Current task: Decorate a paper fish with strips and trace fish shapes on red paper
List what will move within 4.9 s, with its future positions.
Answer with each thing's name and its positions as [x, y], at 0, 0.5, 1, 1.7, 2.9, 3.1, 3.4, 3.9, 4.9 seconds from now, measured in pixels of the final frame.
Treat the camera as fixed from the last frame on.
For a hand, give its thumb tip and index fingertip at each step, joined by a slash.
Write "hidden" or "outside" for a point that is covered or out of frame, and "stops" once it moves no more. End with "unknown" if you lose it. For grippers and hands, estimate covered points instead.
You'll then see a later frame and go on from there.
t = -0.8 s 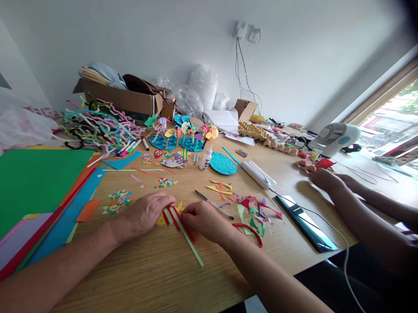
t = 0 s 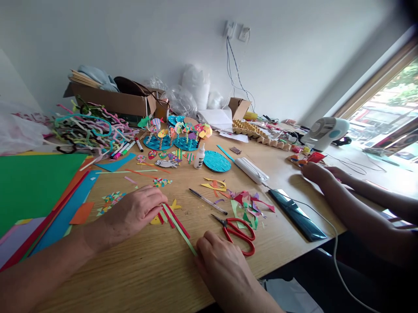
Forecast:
light green paper strip: [184, 235] [187, 234] [187, 232] [187, 230] hidden hidden hidden [199, 211] [189, 211]
left hand: [161, 203]/[167, 207] [169, 234]/[181, 231] [187, 226]/[182, 237] [176, 221]/[184, 218] [161, 218]/[173, 218] [161, 220]/[173, 218] [162, 222]/[173, 218] [162, 225]/[173, 219] [188, 199]/[175, 208]
right hand: [202, 257]/[199, 257] [203, 251]/[198, 252] [208, 240]/[195, 233] [192, 229]/[188, 235] [196, 228]/[194, 234] [196, 226]/[193, 233] [198, 219]/[196, 225] [211, 212]/[209, 219] [205, 217]/[200, 223]

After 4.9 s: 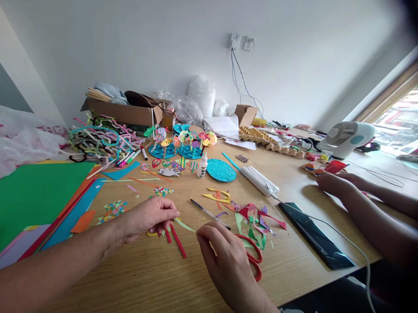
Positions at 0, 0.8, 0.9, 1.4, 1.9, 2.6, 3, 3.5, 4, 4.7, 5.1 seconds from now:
light green paper strip: [185, 226] [175, 222] [174, 221] [174, 222] [174, 222] [173, 223] [173, 223] [173, 227] [171, 230] stops
left hand: [185, 212]/[172, 221] [172, 209]/[168, 213] [172, 210]/[168, 213] [171, 211]/[167, 212] [170, 211]/[166, 212] [169, 212]/[166, 214] [169, 212]/[166, 213] [168, 212]/[166, 215] [159, 221]/[160, 231] [165, 261]/[179, 266] [162, 249]/[182, 238]
right hand: [202, 233]/[197, 240] [185, 240]/[187, 245] [184, 242]/[186, 247] [186, 246]/[186, 248] [185, 246]/[186, 249] [186, 246]/[186, 249] [186, 246]/[185, 249] [182, 259]/[185, 260] [200, 237]/[191, 241] [196, 231]/[190, 238] [195, 233]/[191, 241]

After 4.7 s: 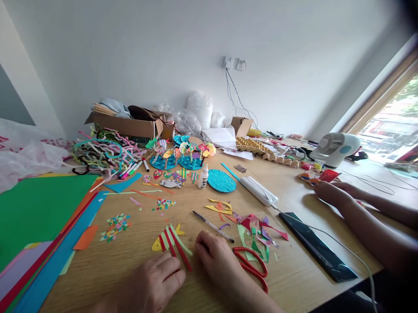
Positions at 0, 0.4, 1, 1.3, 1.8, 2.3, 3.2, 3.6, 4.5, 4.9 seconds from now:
left hand: [171, 277]/[185, 282] [167, 264]/[187, 252] [174, 267]/[186, 253] [175, 268]/[186, 254] [174, 270]/[186, 255] stops
right hand: [200, 245]/[195, 251] [199, 247]/[195, 254] [186, 229]/[179, 232] [181, 229]/[174, 233] [181, 230]/[175, 235] [178, 227]/[173, 232] [181, 230]/[175, 235] [177, 229]/[173, 233] [176, 226]/[173, 230] [177, 229]/[173, 234]

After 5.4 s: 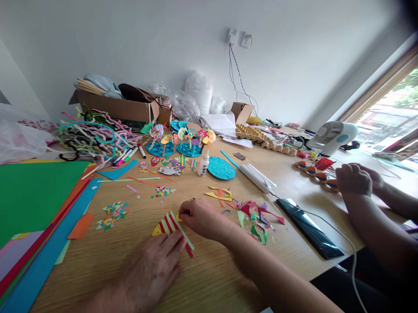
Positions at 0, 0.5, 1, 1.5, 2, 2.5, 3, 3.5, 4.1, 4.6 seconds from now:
left hand: [173, 258]/[186, 243] [160, 223]/[180, 219] [162, 212]/[176, 208] stops
right hand: [186, 217]/[180, 222] [189, 220]/[182, 224] [180, 218]/[176, 225] [181, 219]/[175, 226] [185, 226]/[179, 231] [181, 223]/[177, 230] [182, 223]/[178, 230] [181, 222]/[177, 228] stops

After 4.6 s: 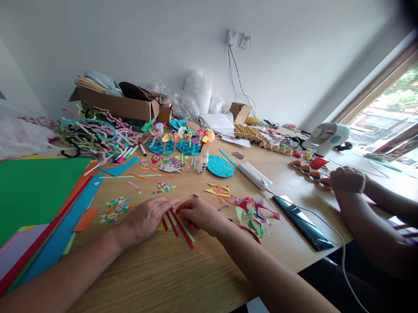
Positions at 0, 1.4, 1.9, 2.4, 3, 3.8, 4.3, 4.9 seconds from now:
left hand: [163, 209]/[178, 204] [145, 225]/[150, 214] [140, 233]/[159, 229] [145, 240]/[168, 233] [150, 243]/[169, 233] [150, 244]/[169, 234] [149, 244]/[168, 233] [144, 236]/[149, 223]
right hand: [183, 216]/[181, 221] [206, 250]/[197, 249] [206, 248]/[197, 250] [196, 231]/[189, 240] [171, 218]/[166, 226] [167, 214]/[163, 220] [167, 208]/[162, 214] [207, 240]/[199, 241]

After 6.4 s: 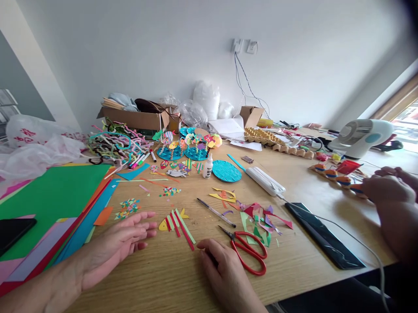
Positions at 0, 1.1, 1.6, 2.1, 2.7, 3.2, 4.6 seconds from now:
light green paper strip: [185, 226] [185, 226] [188, 227] [190, 226] [192, 247] [180, 242] hidden
left hand: [152, 225]/[155, 215] [158, 220]/[161, 209] [173, 221]/[164, 226] [176, 215]/[172, 219] [161, 222]/[167, 216] [159, 225]/[159, 224] unknown
right hand: [204, 250]/[195, 251] [202, 252]/[195, 253] [203, 252]/[195, 254] [203, 253]/[195, 255] [199, 227]/[192, 230] [184, 223]/[187, 230] [155, 253]/[151, 255]

